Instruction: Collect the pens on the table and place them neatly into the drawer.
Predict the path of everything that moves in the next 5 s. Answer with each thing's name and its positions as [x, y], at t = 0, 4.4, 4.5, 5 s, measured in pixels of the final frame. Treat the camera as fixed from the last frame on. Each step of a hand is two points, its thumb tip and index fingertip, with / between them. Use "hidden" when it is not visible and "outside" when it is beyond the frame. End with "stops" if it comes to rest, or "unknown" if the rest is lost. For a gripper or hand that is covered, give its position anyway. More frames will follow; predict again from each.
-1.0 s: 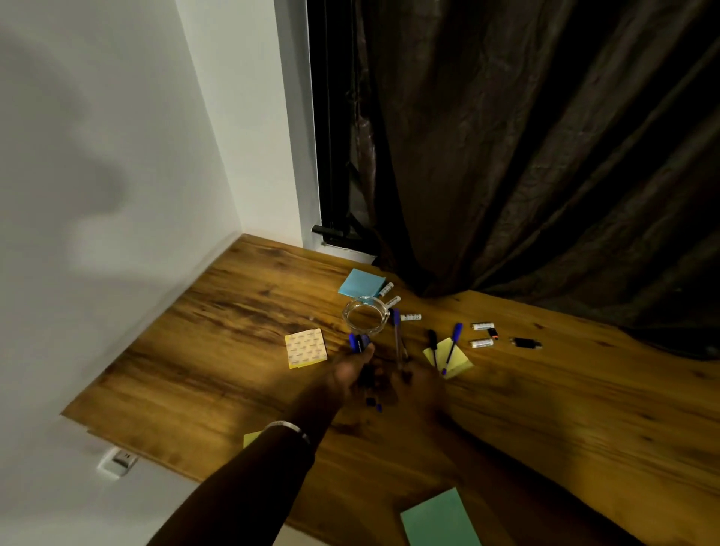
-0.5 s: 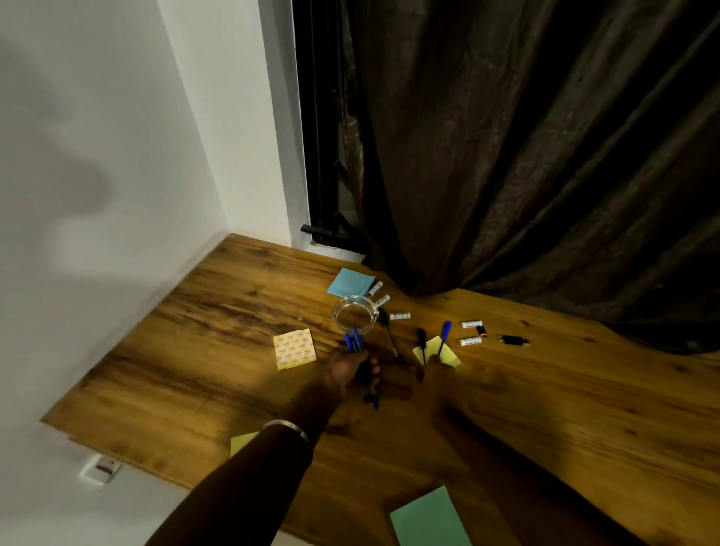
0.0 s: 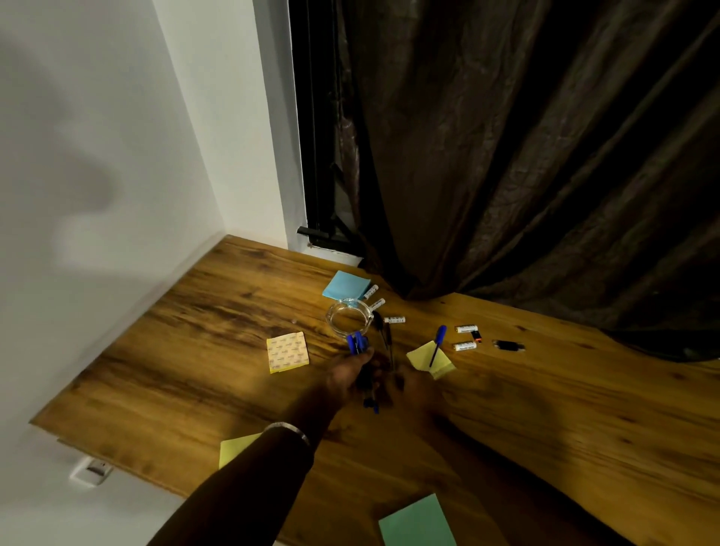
bunch of blue and black pens: [363, 366] outside outside outside
left hand: [375, 351]/[379, 359] [196, 518]/[199, 531] [178, 525]/[190, 540] [151, 539]/outside
right hand: [388, 373]/[393, 375] [252, 524]/[251, 522] outside/[221, 544] outside

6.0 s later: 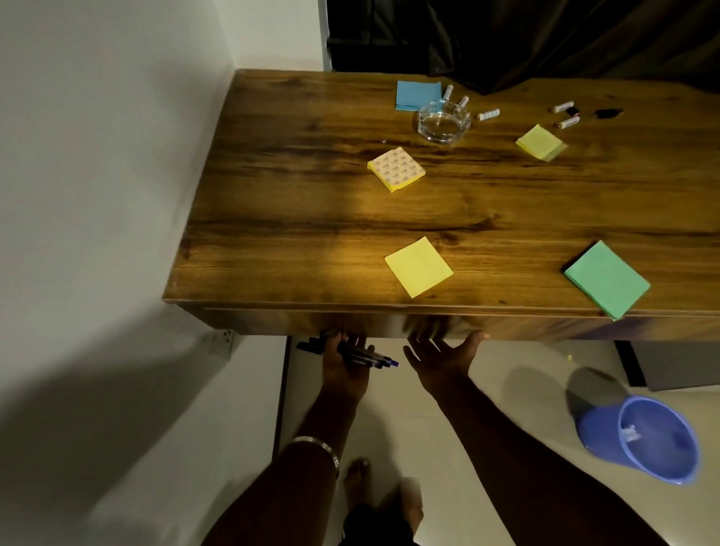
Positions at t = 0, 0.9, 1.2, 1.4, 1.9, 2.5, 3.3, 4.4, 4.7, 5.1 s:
bunch of blue and black pens: [349, 352] [346, 463] [345, 518] [344, 532] outside outside outside [261, 418] [248, 416] [227, 437]
wooden drawer: [411, 325] [417, 367] [421, 390] [421, 399] [418, 412] [430, 421] stops
blue capped pen: hidden hidden hidden hidden hidden hidden hidden [301, 425] [293, 443] [293, 456]
left hand: [340, 331]/[348, 324] [341, 438]/[347, 437] [337, 488]/[345, 487] [337, 503]/[349, 495] [333, 535]/[344, 530] outside outside [291, 406]/[292, 409] [276, 414]/[275, 409] [252, 434]/[254, 428]
right hand: [479, 329]/[429, 328] [500, 433]/[441, 422] [509, 484]/[444, 463] [513, 503]/[443, 478] [518, 531]/[446, 499] outside outside [301, 409]/[304, 395] [291, 422]/[298, 422] [307, 412]/[303, 421]

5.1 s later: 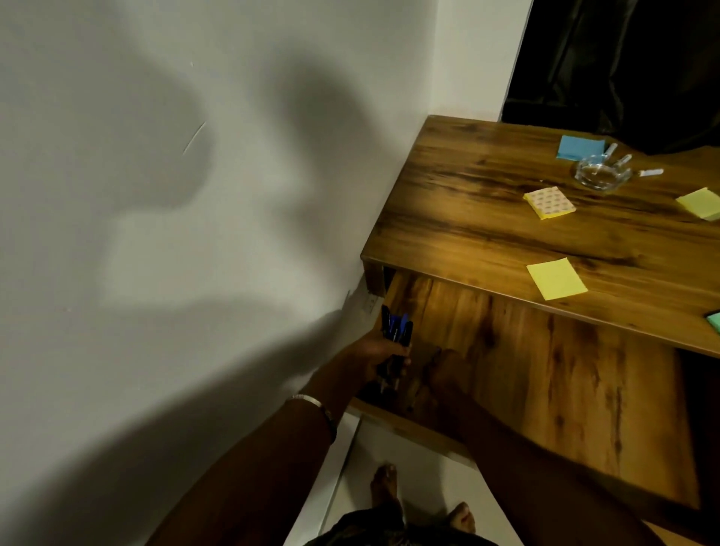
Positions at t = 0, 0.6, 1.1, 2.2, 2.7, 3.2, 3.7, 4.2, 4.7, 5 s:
bunch of blue and black pens: [391, 349] [404, 347] [420, 354] [444, 359] [446, 369] [466, 365] [453, 368] [457, 369] [469, 363] [465, 360]
blue capped pen: [429, 383] [427, 398] stops
black capped pen: hidden hidden [458, 386] [458, 401] stops
blue capped pen: hidden hidden hidden [499, 388] [502, 403] [513, 410] stops
blue capped pen: hidden hidden hidden hidden hidden [511, 374] [535, 406] [560, 439] stops
black capped pen: hidden hidden hidden hidden hidden hidden hidden hidden [509, 392] [526, 389]
left hand: [408, 353]/[410, 350] [422, 350]/[420, 347] [440, 356]/[442, 355] [462, 364]/[468, 359] [466, 374]/[467, 371] [489, 377]/[485, 367] [474, 372]/[476, 371] [477, 368]/[480, 368] [487, 372]/[486, 365] [485, 364]/[484, 359]
right hand: [435, 364]/[431, 369] [445, 332]/[441, 342] [459, 364]/[465, 370] [495, 372]/[496, 380] [491, 391]/[515, 387] [493, 358]/[487, 364] unknown

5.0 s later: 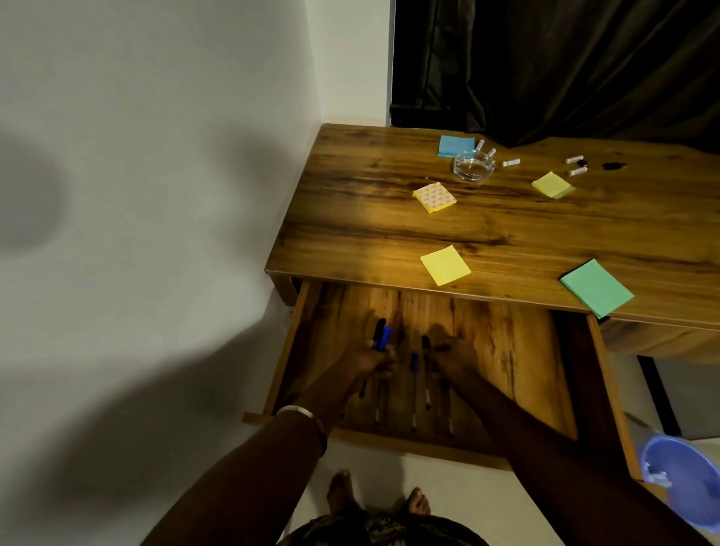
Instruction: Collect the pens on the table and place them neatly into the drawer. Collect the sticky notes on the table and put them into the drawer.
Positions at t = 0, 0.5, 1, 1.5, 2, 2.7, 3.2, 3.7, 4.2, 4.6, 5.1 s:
blue capped pen: hidden hidden [388, 346] [400, 375] [400, 379] [405, 369] stops
black capped pen: hidden hidden hidden [361, 355] [355, 358] [367, 373] [372, 365] stops
left hand: [392, 354]/[393, 350] [383, 345]/[385, 348] [389, 347]/[390, 348] [370, 352]/[367, 355] [359, 354]/[355, 351] [366, 357]/[361, 363] [371, 365]/[359, 359] [392, 339]/[385, 342] [485, 323]/[474, 324] [547, 301]/[538, 305] [569, 282]/[566, 284]
right hand: [420, 351]/[431, 350] [427, 361]/[437, 361] [395, 332]/[396, 346] [398, 347]/[404, 352] [394, 353]/[403, 354] [425, 359]/[428, 373] [435, 368]/[431, 375] [450, 366]/[451, 363] [564, 354]/[565, 349] [612, 310]/[615, 304] [601, 284]/[606, 266]

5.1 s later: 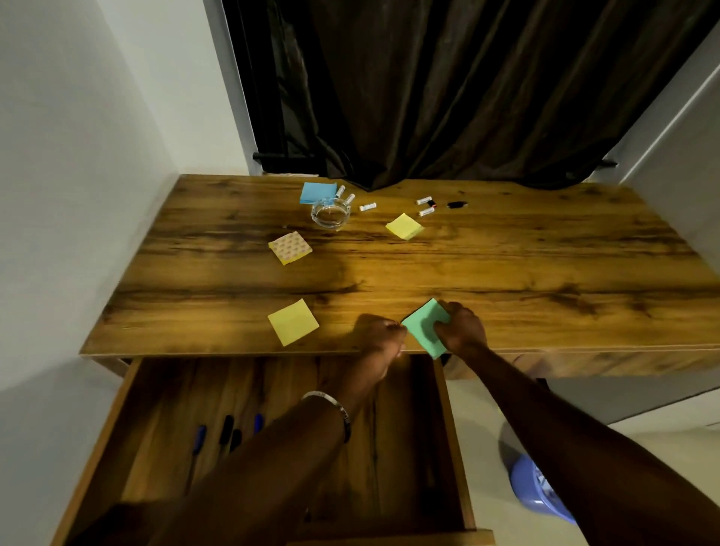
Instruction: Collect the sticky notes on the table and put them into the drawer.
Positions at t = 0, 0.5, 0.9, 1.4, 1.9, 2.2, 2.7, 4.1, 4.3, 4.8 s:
green sticky note pad: [429, 328] [391, 331] [365, 326] [350, 378] [379, 441] [389, 463] [402, 458] [414, 482] stops
left hand: [403, 329]/[405, 329] [377, 328]/[369, 327] [347, 329]/[337, 326] [332, 368]/[329, 361] [356, 436]/[356, 432] [357, 444]/[358, 439] [367, 453]/[368, 454] [318, 348]/[322, 356] [285, 331]/[284, 337] [290, 341]/[286, 345]
right hand: [436, 325]/[442, 305] [394, 310]/[399, 312] [376, 321]/[378, 315] [366, 371]/[364, 370] [400, 434]/[401, 426] [407, 448]/[409, 439] [404, 431]/[408, 420] [334, 346]/[338, 348] [313, 332]/[308, 311] [299, 343]/[301, 337]

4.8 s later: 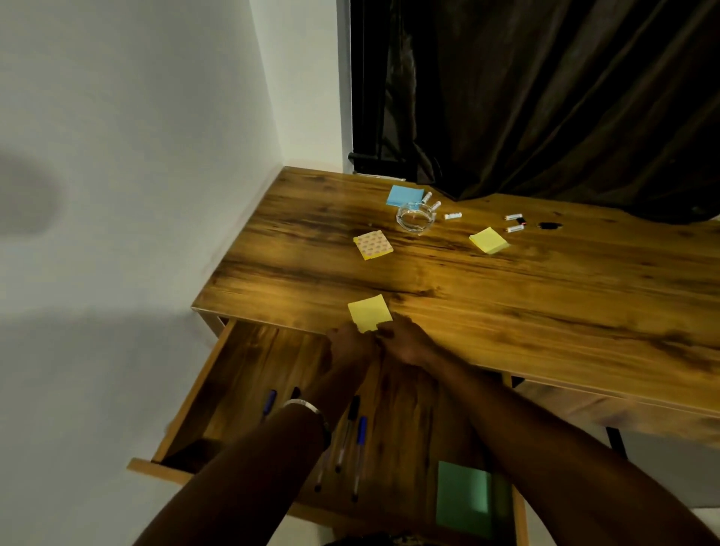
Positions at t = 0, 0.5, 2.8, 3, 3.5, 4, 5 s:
yellow sticky note pad: [370, 313] [368, 324] [451, 447] [464, 445] stops
patterned sticky note pad: [372, 244] [372, 244] [372, 244] [372, 244] [372, 244] [374, 242] [405, 296]
left hand: [365, 331]/[360, 334] [360, 337]/[355, 335] [451, 431]/[445, 423] [437, 395]/[439, 396] [384, 293]/[376, 294] [366, 242]/[363, 245] [396, 293]/[396, 289]
right hand: [373, 334]/[374, 330] [382, 333]/[384, 323] [453, 427]/[453, 426] [446, 390]/[442, 393] [422, 298]/[422, 298] [390, 251]/[384, 242] [416, 289]/[414, 289]

